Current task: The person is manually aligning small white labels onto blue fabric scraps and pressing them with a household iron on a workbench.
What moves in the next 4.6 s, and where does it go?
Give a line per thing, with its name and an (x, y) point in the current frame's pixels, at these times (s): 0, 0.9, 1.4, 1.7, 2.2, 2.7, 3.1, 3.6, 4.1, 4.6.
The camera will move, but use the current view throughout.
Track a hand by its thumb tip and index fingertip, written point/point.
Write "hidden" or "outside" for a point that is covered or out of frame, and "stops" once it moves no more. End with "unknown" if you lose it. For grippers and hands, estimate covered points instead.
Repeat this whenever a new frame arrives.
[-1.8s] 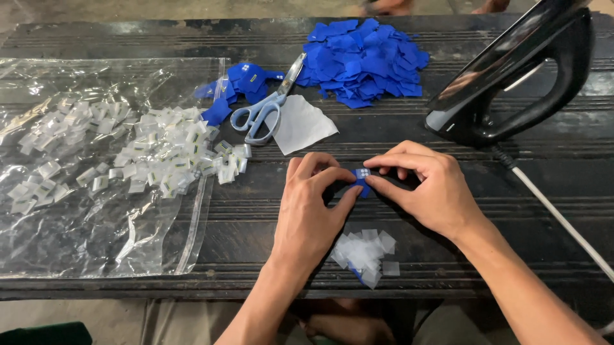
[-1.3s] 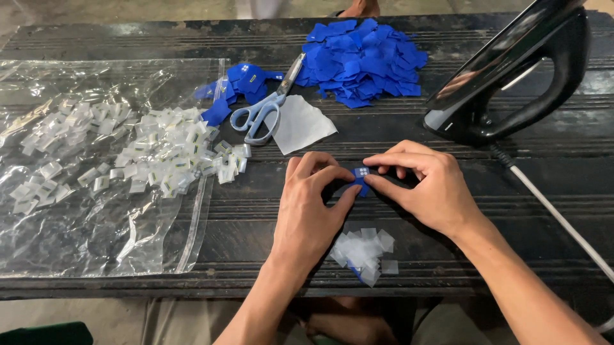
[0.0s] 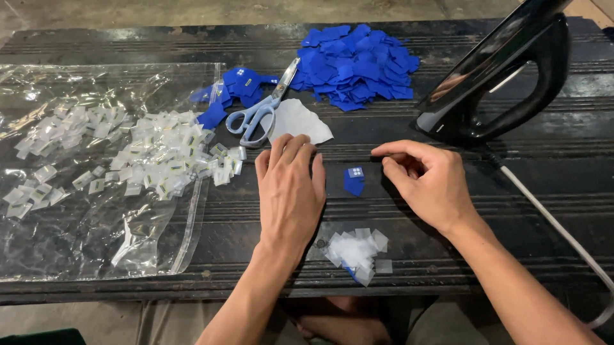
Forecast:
black clothes iron: (501, 77) (501, 77) (501, 77) (501, 77) (501, 77) (493, 65) (480, 112) (466, 153) (459, 155) (459, 151)
white pressing sheet: (297, 125) (363, 170) (363, 180) stops
left hand: (319, 157)/(314, 153) (377, 210)/(370, 214) (358, 194)/(341, 167) (360, 196)/(342, 167) (361, 193)/(344, 166) (362, 195)/(343, 168) (362, 196)/(343, 168) (366, 198)/(344, 165) stops
right hand: (389, 163)/(376, 151) (384, 162)/(381, 146) (383, 171)/(378, 154) (387, 158)/(385, 149) (485, 127)/(501, 140) (547, 70)/(525, 96) (510, 35)/(518, 92) (458, 104)/(469, 119) (448, 111)/(461, 132) (452, 107)/(466, 130)

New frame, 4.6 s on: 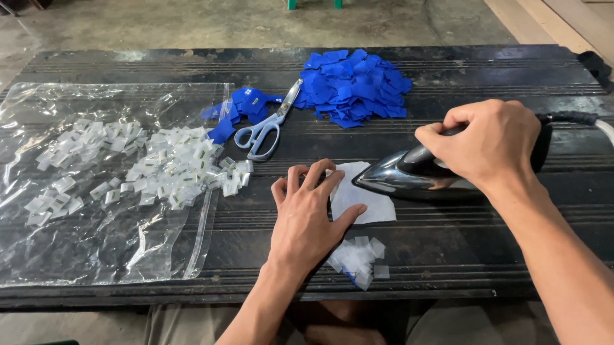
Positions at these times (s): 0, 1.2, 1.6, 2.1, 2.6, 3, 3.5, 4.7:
black clothes iron: (445, 165) (441, 171) (444, 169) (452, 163) (485, 82) (487, 82) (485, 79) (483, 88)
left hand: (364, 208)/(344, 177) (366, 209)/(343, 177) (367, 209)/(344, 177) (367, 209)/(344, 177) (365, 209)/(343, 178) (364, 207)/(342, 178) (366, 206)/(343, 176) (377, 232)/(353, 192)
right hand: (439, 126)/(452, 146) (433, 131)/(449, 150) (435, 129)/(450, 147) (444, 121)/(453, 134) (556, 57)/(538, 84) (539, 92)/(512, 107) (537, 87)/(510, 105) (442, 129)/(444, 130)

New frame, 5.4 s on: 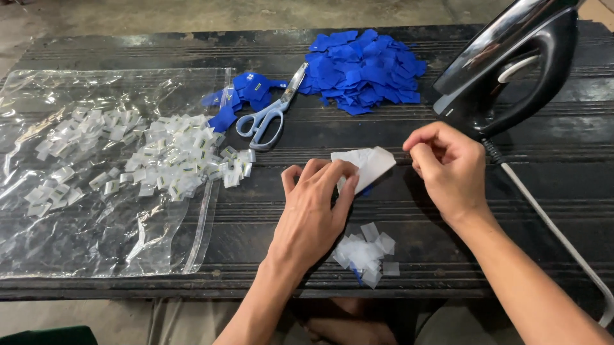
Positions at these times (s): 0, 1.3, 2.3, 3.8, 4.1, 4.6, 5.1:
white pressing sheet: (363, 169) (303, 128) stops
blue fabric scrap: (366, 190) (361, 180) (361, 179) (363, 176) (363, 173) (363, 171) (363, 165)
small translucent label film: hidden (360, 171) (362, 171) (362, 164) (363, 159) stops
left hand: (356, 180)/(355, 183) (296, 168)/(306, 161) (385, 213)/(370, 160) (358, 172)/(355, 165) (358, 170)/(354, 166) (359, 166)/(356, 166) (357, 162)/(357, 161)
right hand: (418, 150)/(404, 149) (379, 172)/(370, 176) (404, 156)/(384, 164) (364, 167)/(367, 161) (367, 161)/(368, 159) (366, 165)/(369, 148) (365, 167)/(369, 155)

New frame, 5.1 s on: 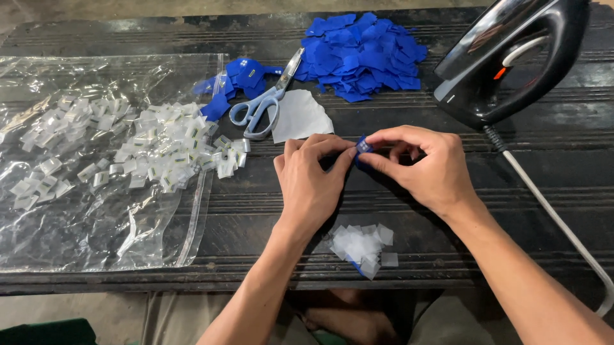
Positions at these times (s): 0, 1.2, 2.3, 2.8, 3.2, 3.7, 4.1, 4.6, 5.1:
blue fabric scrap: (361, 153) (352, 144) (324, 120) (246, 56) (244, 71) stops
small translucent label film: (365, 146) (371, 193) hidden hidden hidden hidden hidden hidden hidden
left hand: (355, 150)/(355, 150) (337, 146)/(342, 145) (314, 130)/(317, 125) (233, 64)/(232, 56) (237, 81)/(242, 76) (347, 128)/(339, 148) (351, 132)/(338, 154) (351, 143)/(351, 109) (352, 148)/(356, 117)
right hand: (363, 156)/(367, 143) (378, 192)/(379, 186) (377, 136)/(383, 175) (382, 140)/(384, 178) (378, 143)/(381, 181) (369, 136)/(370, 140) (356, 128)/(355, 101) (362, 125)/(367, 98) (362, 128)/(372, 109)

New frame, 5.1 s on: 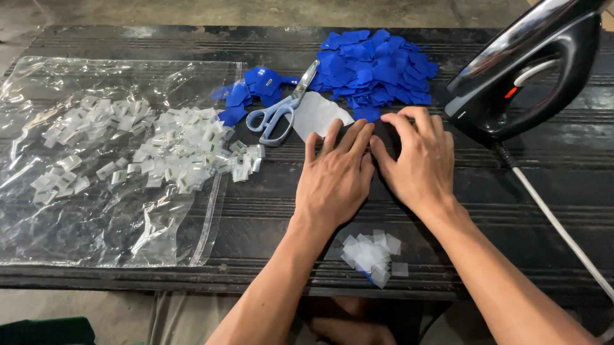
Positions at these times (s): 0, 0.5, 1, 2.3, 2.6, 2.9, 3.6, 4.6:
blue fabric scrap: (366, 113) (368, 129) (371, 136) (375, 154) (376, 159) (370, 186) stops
left hand: (365, 158)/(370, 128) (358, 156)/(372, 142) (364, 161)/(374, 146) (368, 152)/(376, 128) (363, 146)/(371, 134) (326, 133)/(335, 125) (336, 141)/(335, 138) (259, 157)/(266, 144)
right hand: (375, 140)/(385, 121) (377, 139)/(379, 131) (377, 140)/(380, 135) (380, 155)/(373, 138) (381, 160)/(375, 134) (367, 185)/(361, 168) (378, 188)/(375, 168) (399, 156)/(391, 157)

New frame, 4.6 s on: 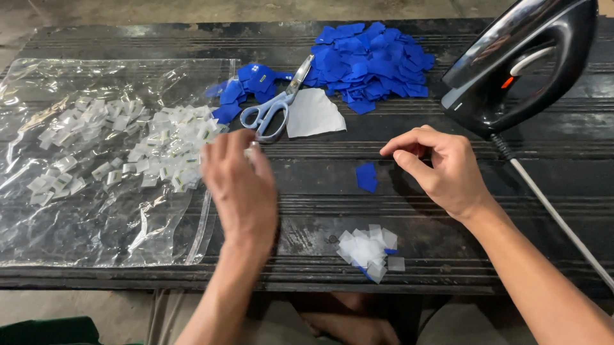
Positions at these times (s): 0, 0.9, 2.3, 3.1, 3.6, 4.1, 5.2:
small translucent label film: hidden hidden (222, 139) (376, 151) (379, 152) (376, 155) (373, 170)
left hand: (253, 154)/(259, 141) (227, 162)/(220, 147) (214, 143)/(198, 114) (375, 159)/(374, 132) (374, 148)/(349, 128) (371, 155)/(367, 136) (370, 185)/(360, 170)
right hand: (394, 150)/(386, 152) (397, 148)/(387, 148) (397, 148)/(386, 148) (374, 161)/(374, 147) (378, 163)/(384, 146) (372, 170)/(375, 144) (375, 179)/(373, 160)

